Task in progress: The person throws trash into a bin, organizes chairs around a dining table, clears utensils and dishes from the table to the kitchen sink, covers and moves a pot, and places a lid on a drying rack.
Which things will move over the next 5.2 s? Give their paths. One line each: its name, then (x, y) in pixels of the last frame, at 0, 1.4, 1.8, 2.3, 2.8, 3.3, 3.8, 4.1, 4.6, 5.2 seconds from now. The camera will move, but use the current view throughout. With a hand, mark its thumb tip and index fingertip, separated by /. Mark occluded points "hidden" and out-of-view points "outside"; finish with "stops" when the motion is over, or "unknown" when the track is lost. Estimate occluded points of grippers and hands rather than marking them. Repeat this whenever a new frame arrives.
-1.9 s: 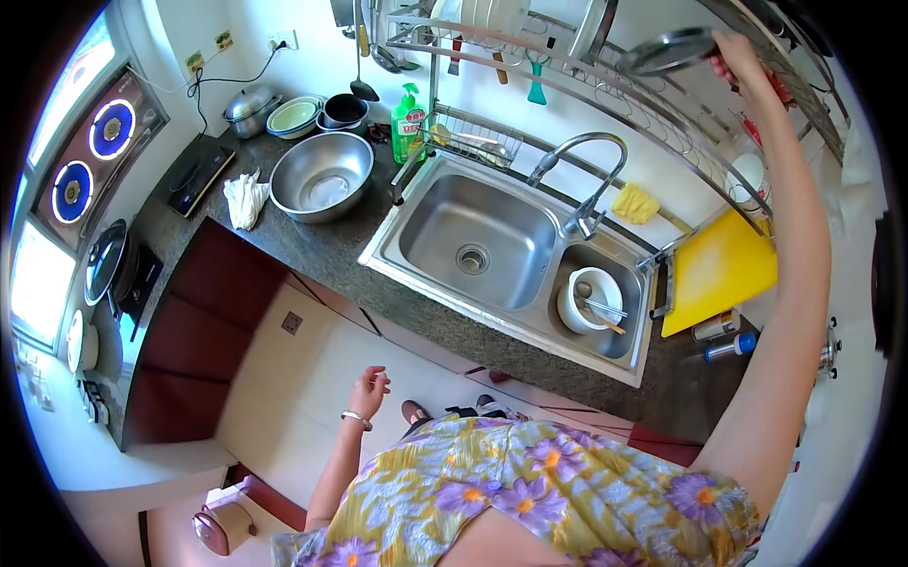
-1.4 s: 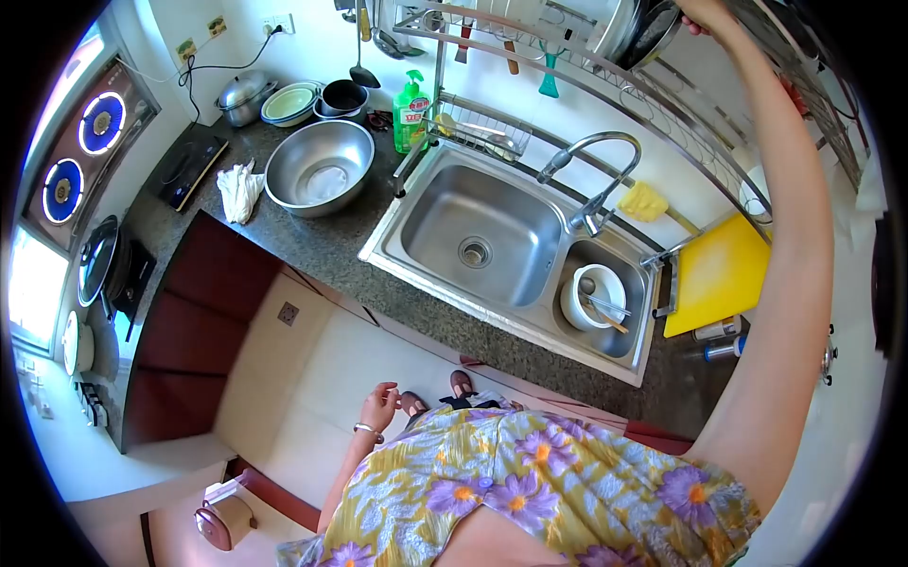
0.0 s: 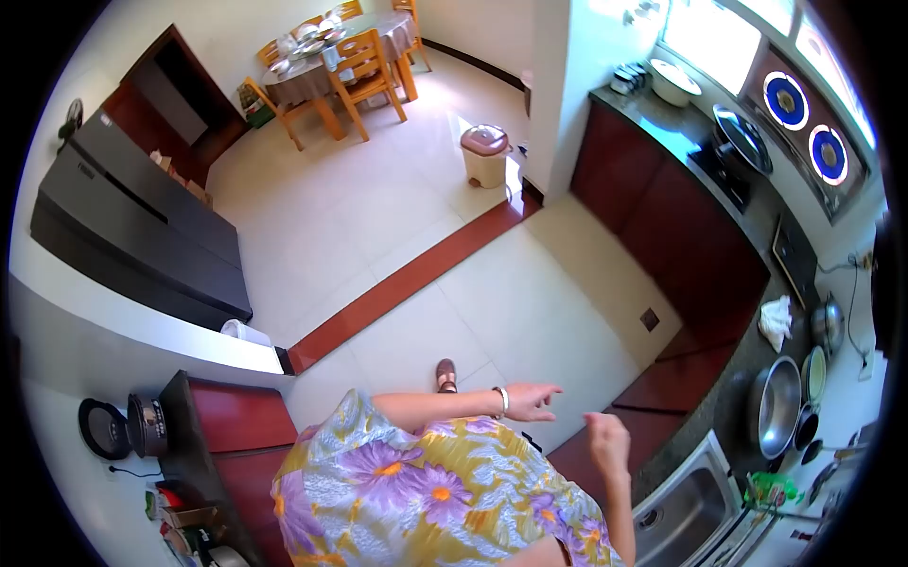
left hand: (545, 412)/(554, 395) (282, 187)/(285, 190) (258, 188)/(261, 191) (250, 128)/(250, 130) (239, 174)/(240, 176) (224, 130)/(226, 132) (228, 133)/(229, 134) (218, 137)/(219, 139) (216, 103)/(217, 104) (204, 127)/(204, 129)
right hand: (596, 420)/(590, 420) (354, 122)/(353, 130) (312, 141)/(312, 147) (322, 118)/(321, 123) (266, 101)/(266, 105) (253, 95)/(251, 98) (239, 82)/(239, 85) (228, 88)/(227, 90) (221, 90)/(220, 93) (209, 82)/(210, 83)

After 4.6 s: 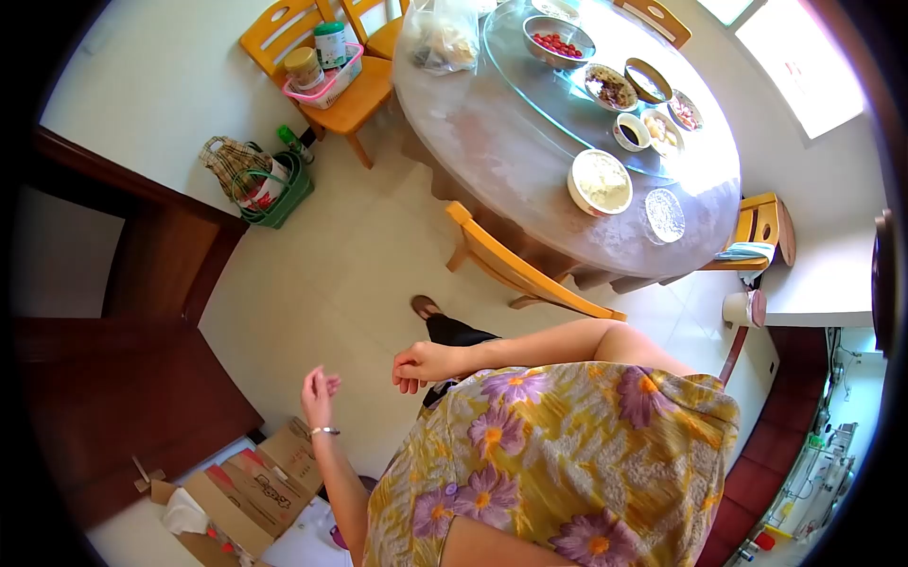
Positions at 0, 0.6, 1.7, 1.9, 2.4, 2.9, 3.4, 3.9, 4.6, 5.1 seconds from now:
left hand: (318, 373)/(323, 368) (278, 413)/(283, 414) (168, 348)/(174, 350) (171, 363)/(177, 363) (119, 317)/(123, 317) (118, 245)/(122, 248) (120, 225)/(122, 227) (143, 111)/(146, 112) (175, 80)/(176, 83) (225, 18)/(226, 21)
right hand: (400, 372)/(399, 383) (181, 289)/(188, 294) (35, 236)/(31, 241) (37, 231)/(34, 236) (68, 240)/(69, 246) (100, 199)/(102, 203) (124, 147)/(124, 151) (159, 115)/(156, 118) (208, 44)/(206, 45) (247, 17)/(246, 18)

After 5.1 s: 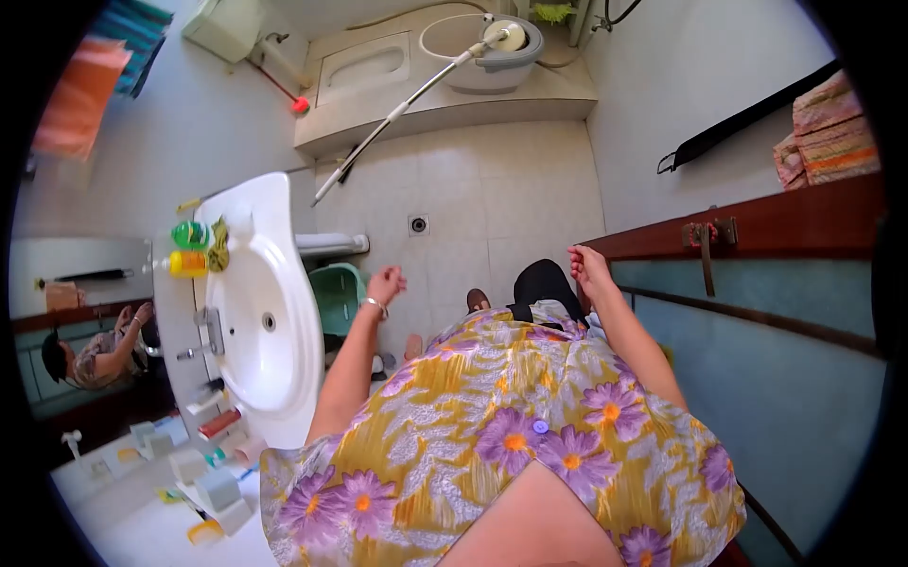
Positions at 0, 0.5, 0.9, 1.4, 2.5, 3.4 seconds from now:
gray water hose: (461, 4) (461, 4) (461, 4) (461, 4) outside (427, 25)
left hand: (400, 268)/(403, 270) (426, 208)/(428, 215) (409, 169)/(413, 175) (421, 53)/(426, 60) (492, 6)/(501, 21) outside
right hand: (576, 249)/(570, 251) (576, 120)/(572, 122) (553, 38)/(550, 40) (551, 34)/(551, 34) (556, 19)/(560, 18) (576, 59)/(565, 54)

